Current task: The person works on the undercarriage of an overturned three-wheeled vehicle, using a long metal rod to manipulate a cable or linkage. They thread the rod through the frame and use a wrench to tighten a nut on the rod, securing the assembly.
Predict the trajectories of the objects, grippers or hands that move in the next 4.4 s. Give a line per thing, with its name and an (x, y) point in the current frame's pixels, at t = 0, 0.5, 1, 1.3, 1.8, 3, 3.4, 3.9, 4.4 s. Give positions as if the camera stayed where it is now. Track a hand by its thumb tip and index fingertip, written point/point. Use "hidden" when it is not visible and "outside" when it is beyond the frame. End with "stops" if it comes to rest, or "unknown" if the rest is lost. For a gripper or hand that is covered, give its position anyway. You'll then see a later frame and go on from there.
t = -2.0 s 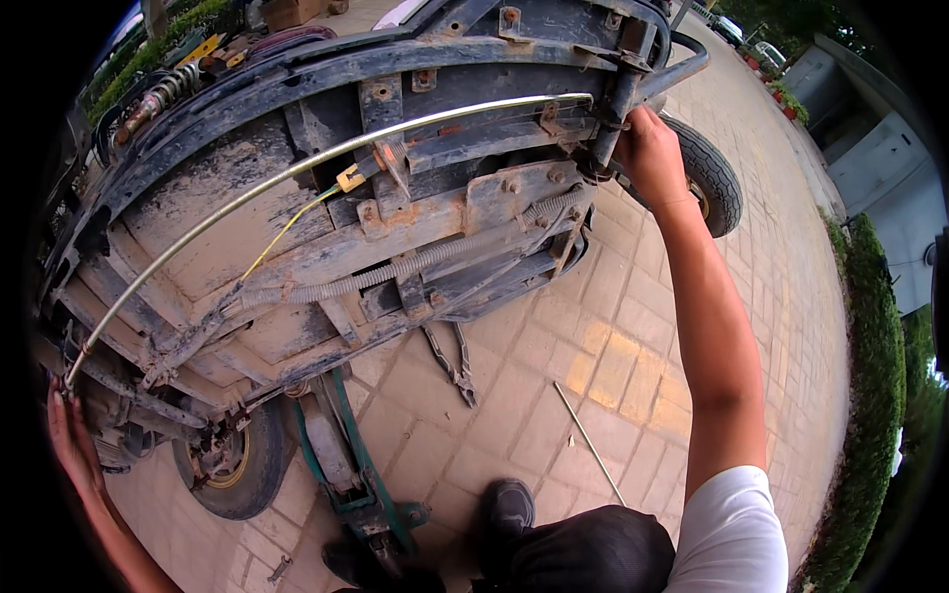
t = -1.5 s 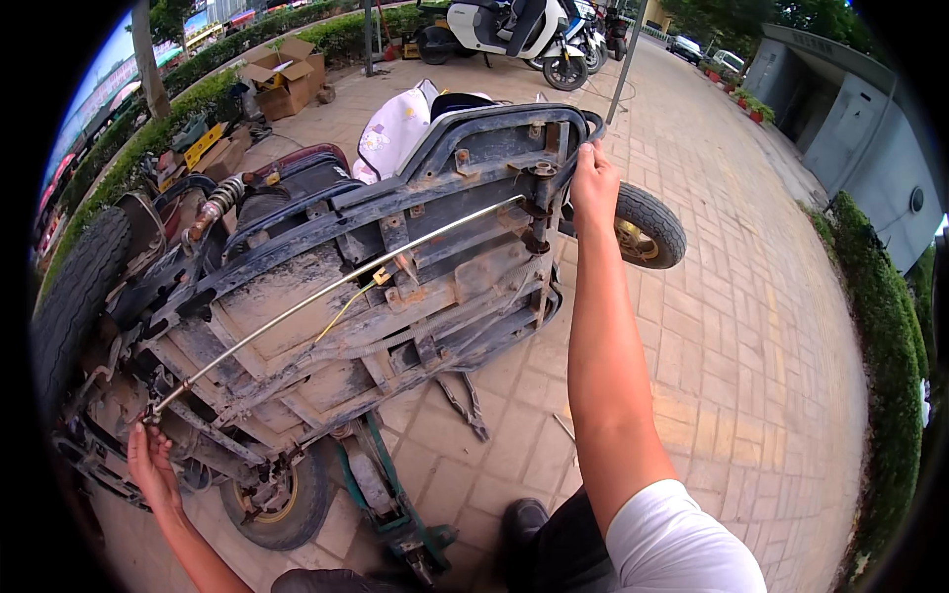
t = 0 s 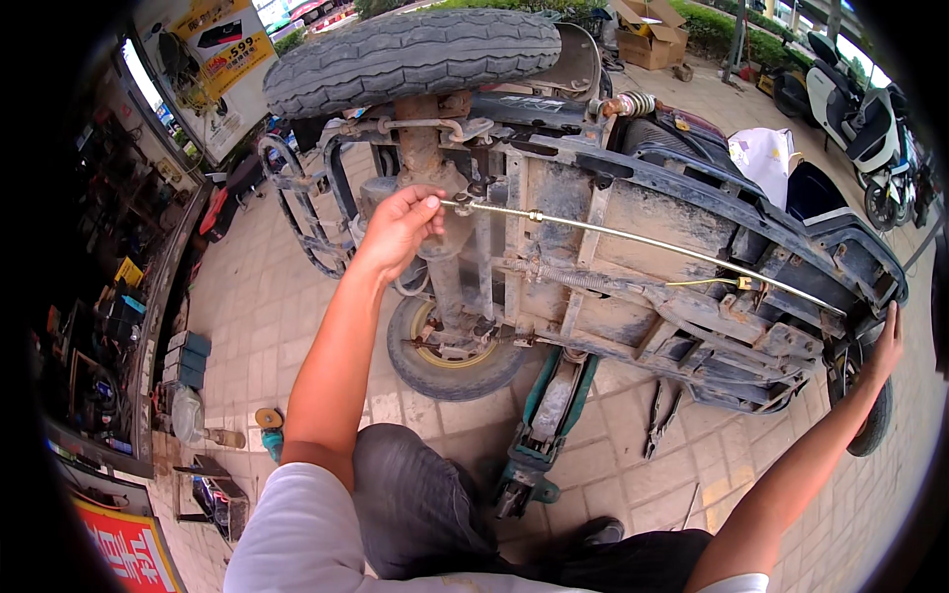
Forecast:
long brass-colored threaded rod with spring: (652, 240) (655, 242) (654, 244) (659, 246) (681, 250) (664, 247) (669, 248) (673, 248) (679, 250)

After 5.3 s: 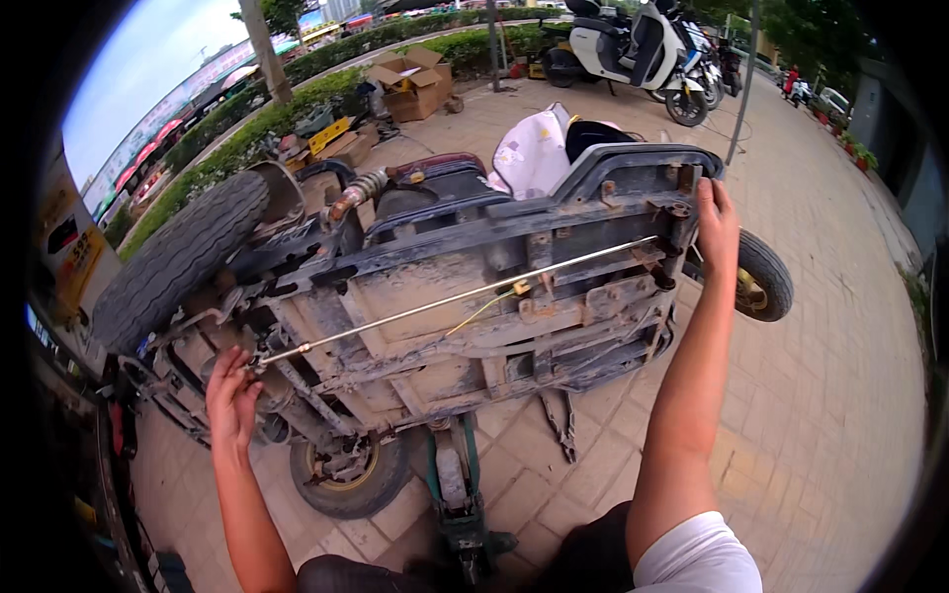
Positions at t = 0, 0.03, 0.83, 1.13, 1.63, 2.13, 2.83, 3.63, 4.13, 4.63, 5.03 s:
long brass-colored threaded rod with spring: (433, 305) (429, 305) (396, 312) (358, 327) (358, 327) (358, 327) (358, 327) (401, 314) (397, 311) (440, 304) (410, 306)
open-ended steel wrench: hidden hidden (345, 555) (345, 555) (345, 555) (365, 562) (349, 379) (317, 305) (331, 381) (334, 314) (327, 336)
small brass adjusting nut: (248, 366) (250, 365) (257, 350) (257, 351) (257, 351) (257, 352) (257, 352) (278, 336) (313, 321) (303, 325) (299, 327)
left hand: (240, 345)/(246, 347) (244, 345)/(251, 347) (253, 348)/(265, 340) (266, 444)/(276, 443) (341, 583)/(337, 579) (365, 566)/(363, 559) (299, 382)/(312, 383) (266, 343)/(274, 336) (273, 341)/(281, 336) (293, 339)/(299, 325) (287, 340)/(299, 331)
right hand: (707, 182)/(716, 182) (710, 180)/(716, 180) (457, 408)/(436, 363) (444, 553)/(417, 557) (394, 449)/(367, 448) (385, 486)/(380, 466) (295, 402)/(296, 371) (252, 325)/(274, 336) (312, 410)/(302, 406) (263, 322)/(283, 339) (272, 356)/(282, 353)

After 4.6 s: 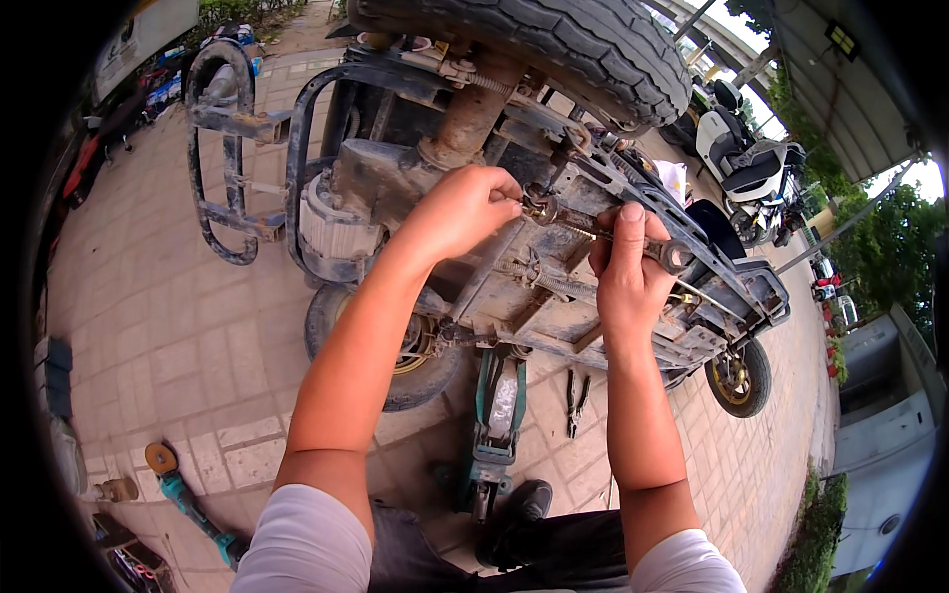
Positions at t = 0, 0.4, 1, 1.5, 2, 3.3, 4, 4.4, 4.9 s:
long brass-colored threaded rod with spring: (685, 286) (659, 271) (667, 276) (660, 272) (667, 272) (632, 257) (631, 254) (631, 254) (615, 246)
open-ended steel wrench: (602, 230) (564, 237) (581, 232) (521, 263) (587, 267) (641, 270) (639, 268) (639, 266) (640, 252)
left hand: (514, 211)/(513, 199) (509, 208)/(512, 206) (510, 202)/(511, 202) (507, 201)/(503, 199) (512, 200)/(501, 210) (528, 197)/(522, 188) (521, 203)/(518, 198) (514, 206)/(512, 199) (506, 202)/(505, 201)
right hand: (629, 206)/(600, 227) (536, 222)/(547, 228) (586, 214)/(569, 232) (493, 263)/(509, 258) (568, 272)/(576, 275) (639, 267)/(640, 258) (639, 267)/(640, 258) (639, 267)/(642, 261) (682, 208)/(636, 239)

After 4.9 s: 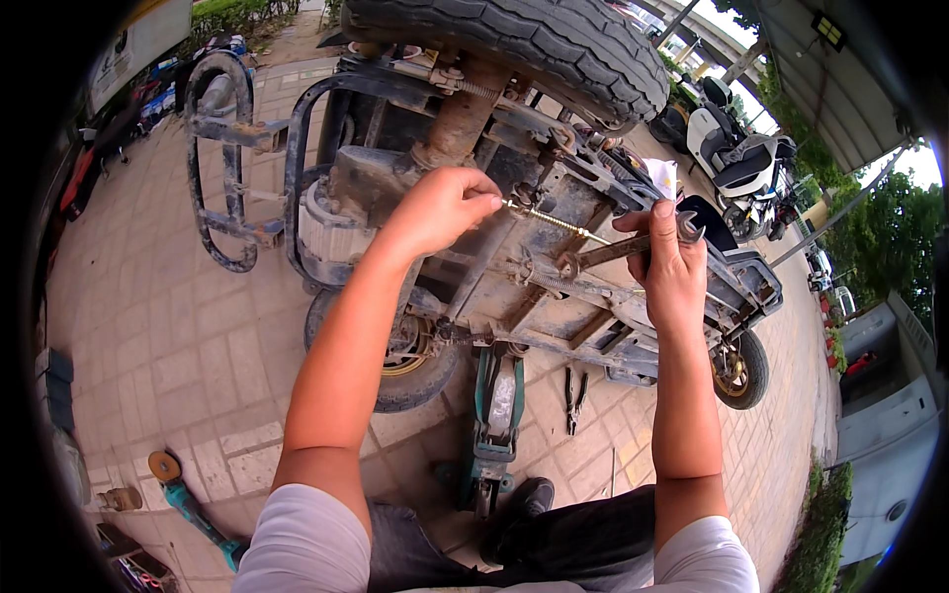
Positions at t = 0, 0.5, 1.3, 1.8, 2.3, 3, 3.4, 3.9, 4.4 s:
long brass-colored threaded rod with spring: (605, 242) (656, 268) (647, 264) (647, 263) (649, 265) (651, 265) (648, 264) (655, 264) (662, 271)
open-ended steel wrench: (629, 246) (565, 208) (569, 288) (550, 226) (507, 283) (552, 236) (478, 288) (574, 203) (562, 174)
right hand: (665, 200)/(623, 232) (564, 198)/(559, 202) (535, 259)/(533, 268) (522, 211)/(538, 226) (478, 289)/(497, 294) (526, 228)/(541, 242) (458, 300)/(463, 293) (584, 164)/(566, 199) (552, 134)/(553, 175)

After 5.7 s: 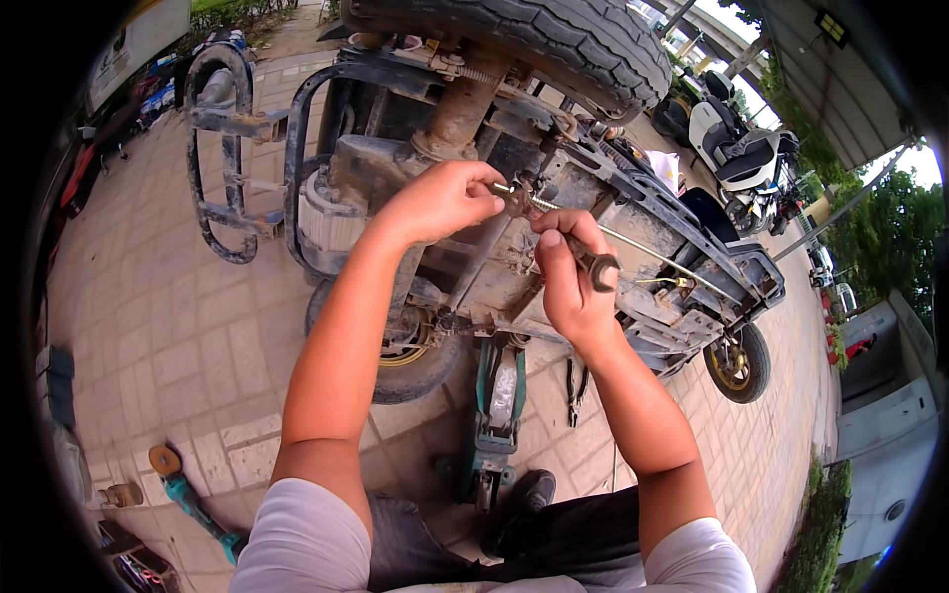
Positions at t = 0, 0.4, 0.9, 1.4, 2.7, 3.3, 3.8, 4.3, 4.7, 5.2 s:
open-ended steel wrench: (559, 233) (567, 171) (469, 293) (576, 185) (535, 256) (497, 252) (542, 236) (556, 233) (493, 255) (546, 220)
left hand: (496, 210)/(499, 193) (493, 189)/(496, 185) stops
right hand: (544, 232)/(539, 233) (561, 166)/(548, 176) (449, 306)/(463, 305) (579, 145)/(567, 183) (511, 250)/(525, 262) (464, 263)/(483, 261) (512, 224)/(529, 237) (530, 214)/(539, 236) (461, 254)/(481, 249) (514, 210)/(526, 223)

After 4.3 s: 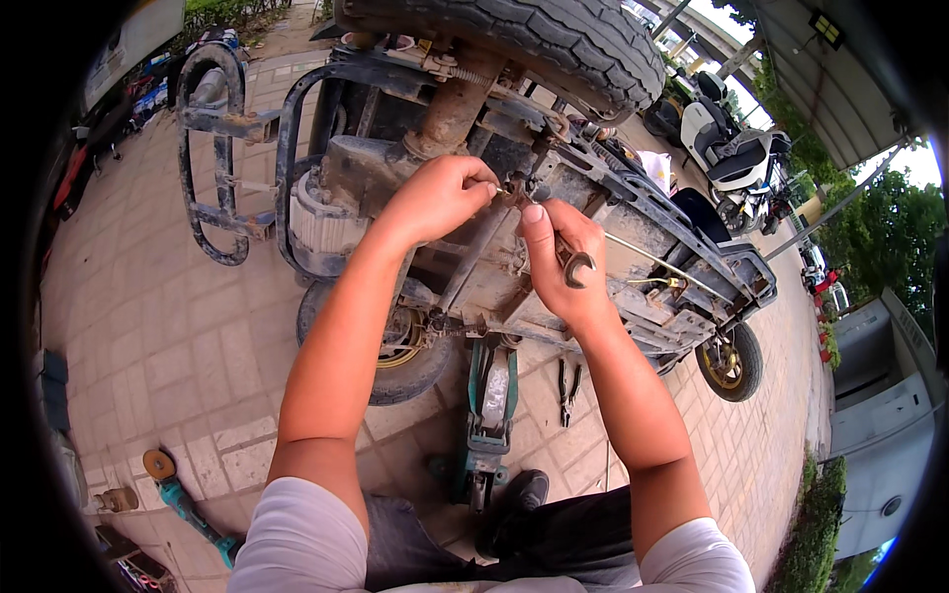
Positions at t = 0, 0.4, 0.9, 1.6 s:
open-ended steel wrench: (549, 234) (485, 257) (538, 222) (549, 214)
right hand: (522, 215)/(531, 237) (453, 255)/(473, 250) (506, 211)/(518, 224) (516, 199)/(526, 219)

